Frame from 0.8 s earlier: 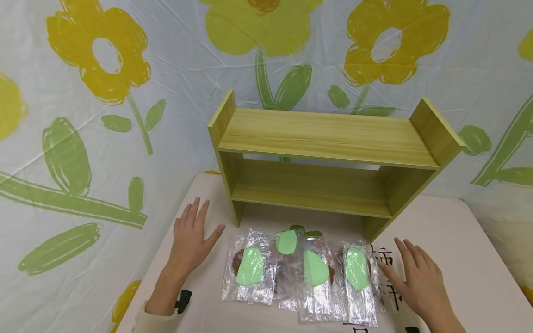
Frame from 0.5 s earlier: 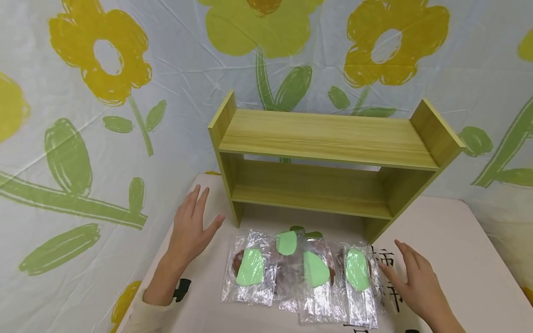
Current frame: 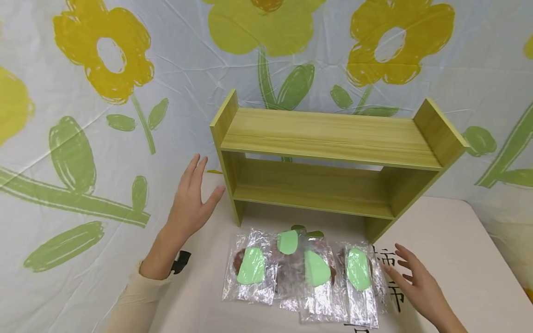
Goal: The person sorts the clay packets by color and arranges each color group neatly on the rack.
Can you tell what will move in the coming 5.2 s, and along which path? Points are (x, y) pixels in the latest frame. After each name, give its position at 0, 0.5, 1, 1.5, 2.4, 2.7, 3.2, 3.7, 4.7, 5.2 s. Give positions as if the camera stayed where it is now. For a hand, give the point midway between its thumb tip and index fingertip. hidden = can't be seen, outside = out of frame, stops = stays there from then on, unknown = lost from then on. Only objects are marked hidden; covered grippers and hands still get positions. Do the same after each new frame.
clear packet of green clay: (361, 281) (361, 281) (360, 281) (362, 281) (358, 278) (354, 276) (330, 267) (296, 263) (257, 224) (250, 214)
left hand: (215, 172) (214, 138) (223, 124) (229, 129) stops
right hand: (393, 256) (382, 266) (376, 271) (374, 281) (370, 282) (364, 279) (339, 269) (307, 265) (268, 224) (261, 217)

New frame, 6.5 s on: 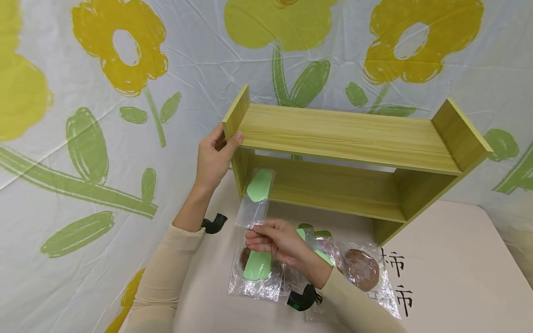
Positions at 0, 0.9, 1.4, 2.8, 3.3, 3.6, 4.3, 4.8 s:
clear packet of green clay: (257, 195) (260, 179) stops
clear packet of green clay: (324, 259) (324, 259) (324, 259) (324, 259) (324, 259) (324, 259) (329, 276) (335, 278)
right hand: (251, 232) (255, 210) (261, 221) (343, 253) (347, 266) (343, 273) (338, 277) (339, 281)

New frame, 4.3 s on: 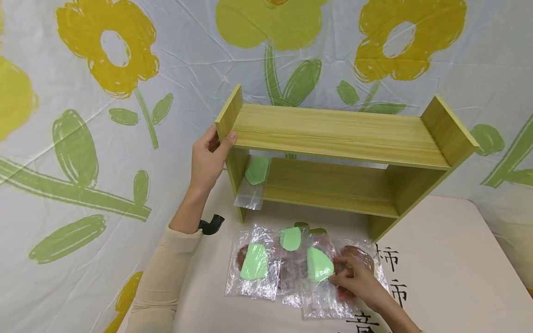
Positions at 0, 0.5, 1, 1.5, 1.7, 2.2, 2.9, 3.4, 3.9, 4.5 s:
clear packet of green clay: (320, 271) (322, 271) (327, 265) (329, 260) (324, 260) (312, 258) (296, 240) (295, 226) (290, 212) (286, 205)
right hand: (333, 272) (334, 276) (340, 268) (340, 264) (336, 265) (325, 261) (308, 243) (305, 231) (300, 221) (293, 221)

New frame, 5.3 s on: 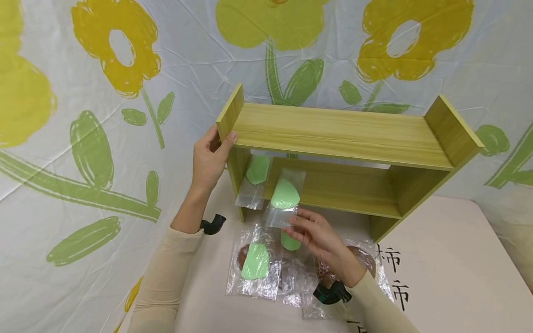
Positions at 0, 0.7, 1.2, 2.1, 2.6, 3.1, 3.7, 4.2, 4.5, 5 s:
clear packet of green clay: (285, 197) (285, 192) (285, 185) stops
right hand: (293, 217) (282, 231) (286, 222) (287, 221) (303, 234) (321, 251) (318, 255) (310, 254) stops

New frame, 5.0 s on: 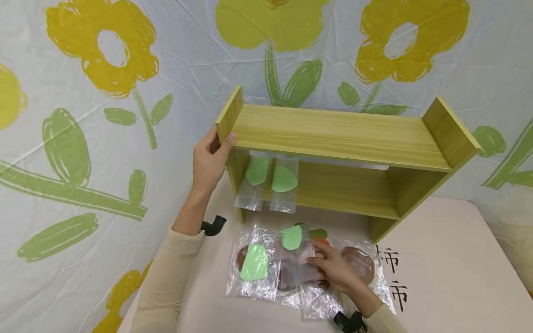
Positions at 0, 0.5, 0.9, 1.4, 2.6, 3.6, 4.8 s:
wide clear packet of green clay: (301, 254) (313, 258) (322, 258) (334, 246) (318, 219) (318, 200) (318, 189)
right hand: (308, 253) (324, 256) (335, 259) (346, 245) (329, 229) (325, 238) (320, 231)

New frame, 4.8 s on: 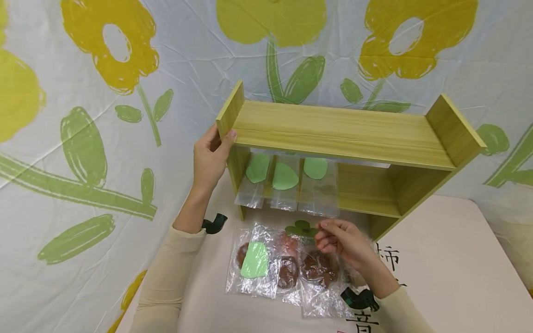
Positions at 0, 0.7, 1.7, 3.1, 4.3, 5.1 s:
clear packet of green clay: (257, 260) (257, 260) (257, 261) (263, 260) (281, 263) (314, 265)
right hand: (320, 229) (294, 252) (278, 259) (278, 262) (296, 263) (329, 265)

